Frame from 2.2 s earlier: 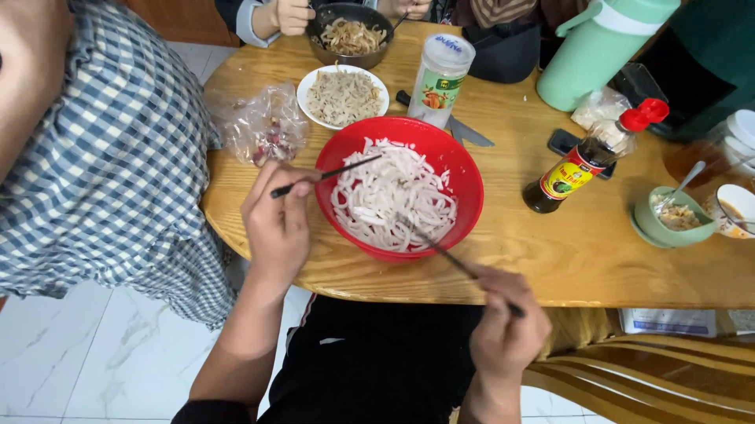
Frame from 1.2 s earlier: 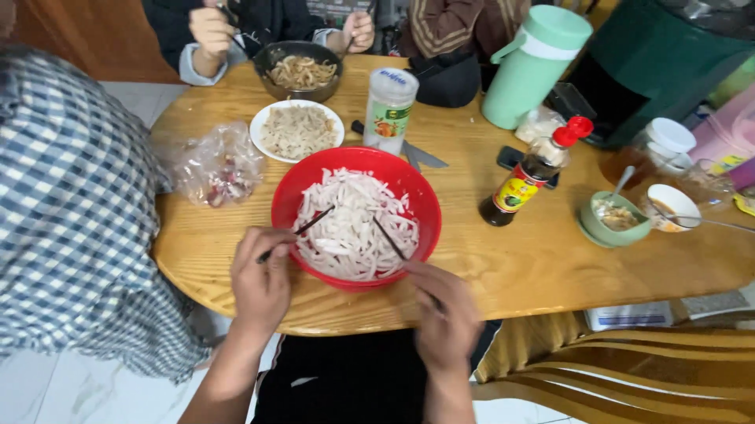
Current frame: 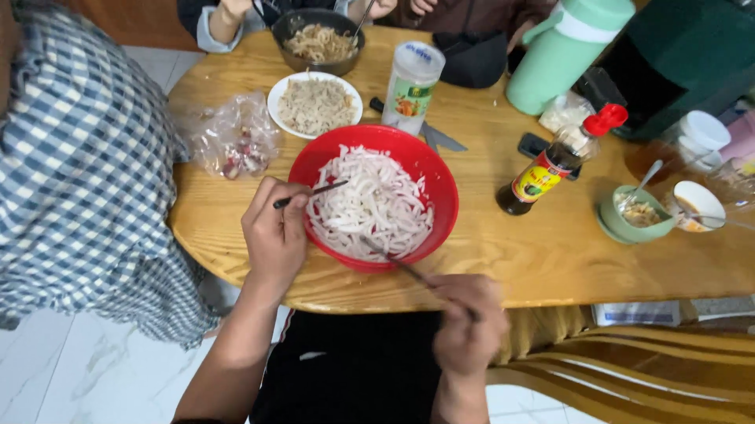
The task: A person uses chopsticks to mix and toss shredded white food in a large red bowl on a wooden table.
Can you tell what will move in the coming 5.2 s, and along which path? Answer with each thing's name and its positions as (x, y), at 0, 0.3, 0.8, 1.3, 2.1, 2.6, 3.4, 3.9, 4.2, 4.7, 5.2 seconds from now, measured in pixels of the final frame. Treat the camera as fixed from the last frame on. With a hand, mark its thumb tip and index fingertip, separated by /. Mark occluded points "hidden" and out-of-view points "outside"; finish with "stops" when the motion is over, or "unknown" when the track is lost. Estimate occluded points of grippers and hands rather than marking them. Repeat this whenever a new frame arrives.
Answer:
black chopstick: (311, 193) (278, 197) (310, 200) (319, 196) (279, 200) (276, 217) (313, 178) (274, 216) (316, 204) (309, 232) (284, 200)
black chopstick: (419, 278) (402, 225) (416, 226) (386, 225) (431, 289) (437, 256) (418, 276) (450, 294) (368, 226) (408, 237) (450, 231)
left hand: (301, 193)/(313, 194) (259, 208)/(276, 203) (300, 201)/(311, 203) (310, 200)/(319, 199) (247, 223)/(269, 210) (255, 228)/(270, 226) (302, 180)/(308, 180) (251, 217)/(268, 219) (303, 206)/(314, 209) (300, 235)/(311, 238) (269, 201)/(282, 207)
right hand: (447, 303)/(439, 298) (416, 238)/(408, 234) (440, 236)/(422, 236) (387, 237)/(383, 229) (465, 304)/(452, 305) (487, 282)/(466, 272) (433, 288)/(427, 284) (492, 309)/(476, 303) (375, 241)/(369, 235) (410, 247)/(406, 244) (478, 238)/(464, 239)

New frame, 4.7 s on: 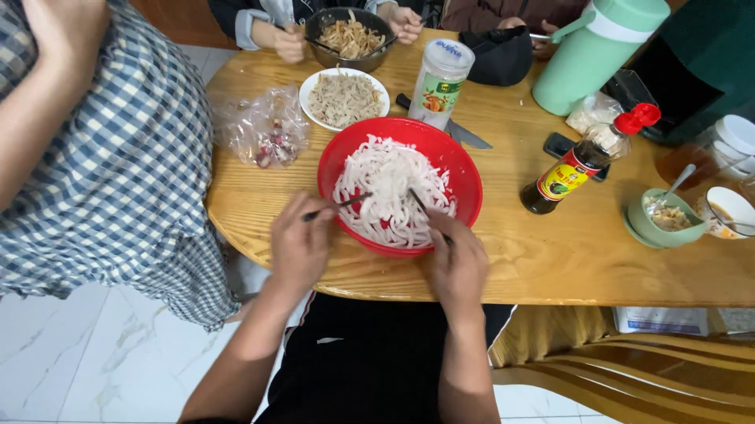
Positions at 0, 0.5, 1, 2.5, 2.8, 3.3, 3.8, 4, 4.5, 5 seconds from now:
black chopstick: (337, 206) (314, 177) (319, 144) (341, 151) (348, 150) (334, 153) (348, 162) (338, 157) (360, 167) (349, 153)
black chopstick: (431, 216) (472, 212) (481, 166) (430, 146) (426, 139) (425, 144) (435, 126) (431, 136) (437, 137) (466, 141)
shredded white food: (393, 192) (394, 189) (397, 190) (407, 201) (400, 198) (402, 198) (408, 199) stops
left hand: (330, 208)/(339, 212) (300, 176)/(312, 184) (290, 137)/(307, 146) (326, 135)/(339, 152) (353, 138)/(354, 151) (328, 147)/(337, 155) (345, 153)/(347, 165) (330, 147)/(338, 160) (365, 161)/(366, 168) (348, 145)/(351, 164)
right hand: (433, 225)/(429, 222) (499, 219)/(485, 220) (521, 171)/(507, 171) (445, 134)/(432, 139) (447, 132)/(431, 137) (436, 127)/(425, 132) (456, 107)/(435, 114) (445, 118)/(432, 122) (447, 119)/(435, 128) (485, 121)/(468, 136)

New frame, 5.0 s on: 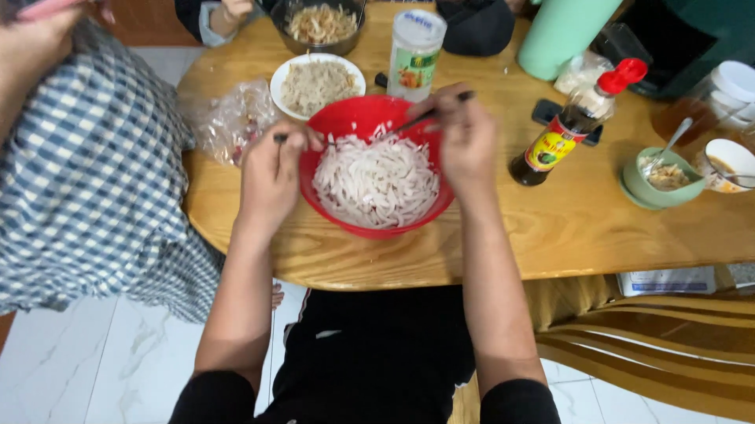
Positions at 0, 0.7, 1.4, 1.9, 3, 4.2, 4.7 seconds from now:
black chopstick: (302, 141) (277, 162) (266, 164) (282, 169) (283, 174) (298, 171) (290, 177)
black chopstick: (426, 115) (447, 180) (454, 200) (396, 178) (435, 195) (430, 203) (451, 184)
shredded white food: (375, 180) (358, 173) (345, 169) (342, 167) (355, 171) stops
left hand: (297, 132)/(308, 153) (220, 140)/(251, 167) (221, 145)/(257, 171) (279, 172)/(289, 169) (268, 172)/(272, 192) (260, 179)/(273, 205) (256, 184)/(267, 212)
right hand: (444, 91)/(429, 110) (498, 177)/(472, 183) (503, 187)/(477, 198) (412, 195)/(402, 193) (471, 200)/(453, 202) (465, 221)/(449, 214) (494, 214)/(479, 207)

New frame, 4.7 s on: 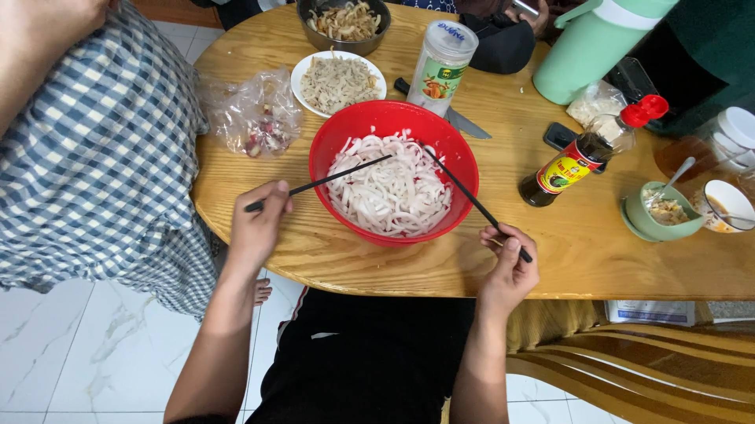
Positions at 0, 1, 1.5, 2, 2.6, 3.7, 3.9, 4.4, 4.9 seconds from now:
black chopstick: (319, 181) (298, 192) (325, 201) (314, 202) (314, 206) stops
black chopstick: (477, 204) (481, 215) (463, 231) (469, 233) (473, 237) (476, 243) stops
left hand: (284, 186)/(292, 215) (276, 194)/(270, 230) (297, 200)/(288, 241) (283, 203)/(274, 246) (283, 203)/(275, 246) (290, 209)/(271, 248) stops
right hand: (518, 239)/(503, 230) (519, 238)/(500, 234) (506, 250)/(483, 243) (527, 260)/(502, 254) (533, 264)/(507, 259) (537, 272)/(511, 265) stops

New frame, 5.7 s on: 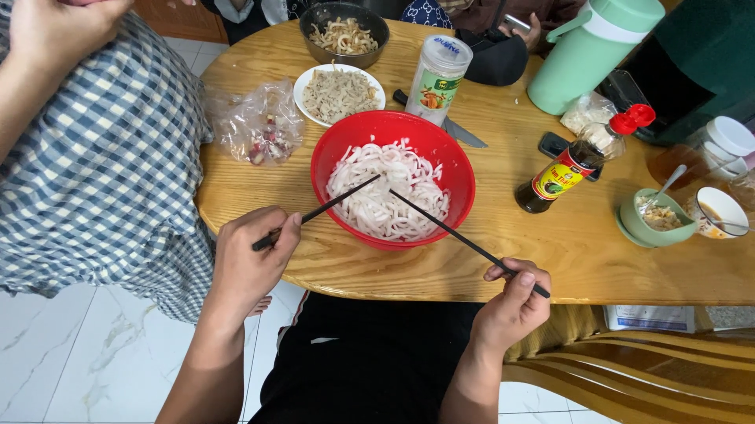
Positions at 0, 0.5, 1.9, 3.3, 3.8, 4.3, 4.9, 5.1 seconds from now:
black chopstick: (317, 211) (317, 211) (319, 220) (328, 223) (332, 232) (335, 239) (334, 244) (324, 243)
black chopstick: (468, 243) (468, 236) (457, 248) (457, 227) (441, 239) (438, 248) (420, 252) (420, 257)
left hand: (296, 211)/(275, 251) (297, 215)/(272, 250) (297, 220)/(270, 254) (306, 230)/(295, 254) (296, 252)/(281, 278) (303, 257)/(287, 281) (300, 262)/(282, 287) (284, 265)/(286, 285)
right hand: (530, 272)/(507, 267) (523, 277)/(505, 266) (512, 277)/(491, 270) (490, 302)/(477, 280) (469, 308)/(454, 286) (459, 331)/(447, 309) (452, 322)/(436, 305) (451, 320)/(439, 301)

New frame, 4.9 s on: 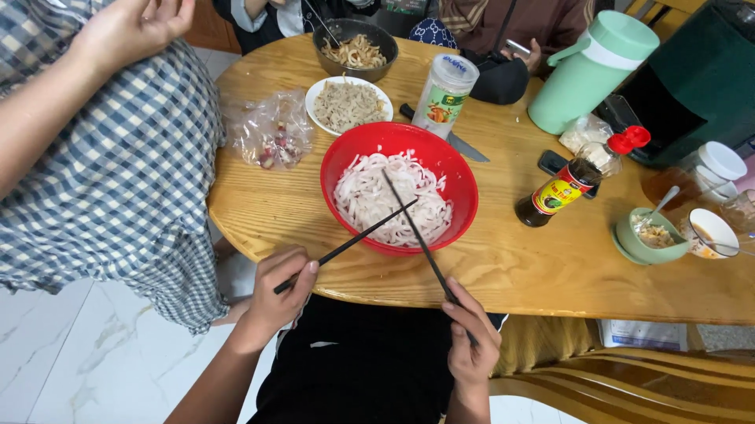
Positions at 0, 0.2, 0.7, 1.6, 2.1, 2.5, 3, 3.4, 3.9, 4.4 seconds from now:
black chopstick: (347, 244) (338, 242) (341, 241) (351, 233) (346, 234) (333, 248) (340, 236) (337, 237) (335, 224) (342, 222)
black chopstick: (428, 254) (428, 260) (442, 262) (458, 255) (443, 255) (450, 240) (454, 248) (439, 240) (451, 257) (461, 281)
left hand: (315, 259)/(295, 283) (301, 261)/(300, 281) (310, 257)/(298, 279) (326, 253)/(314, 271) (322, 254)/(310, 273) (300, 271)/(293, 289) (312, 264)/(307, 278) (310, 261)/(303, 282) (314, 242)/(311, 258) (325, 227)/(314, 250)
right hand: (458, 322)/(442, 306) (457, 320)/(444, 303) (478, 335)/(464, 313) (486, 322)/(477, 298) (470, 336)/(459, 309) (468, 299)/(456, 280) (479, 320)/(468, 298) (459, 302)/(447, 284) (474, 317)/(465, 296) (516, 332)/(504, 299)

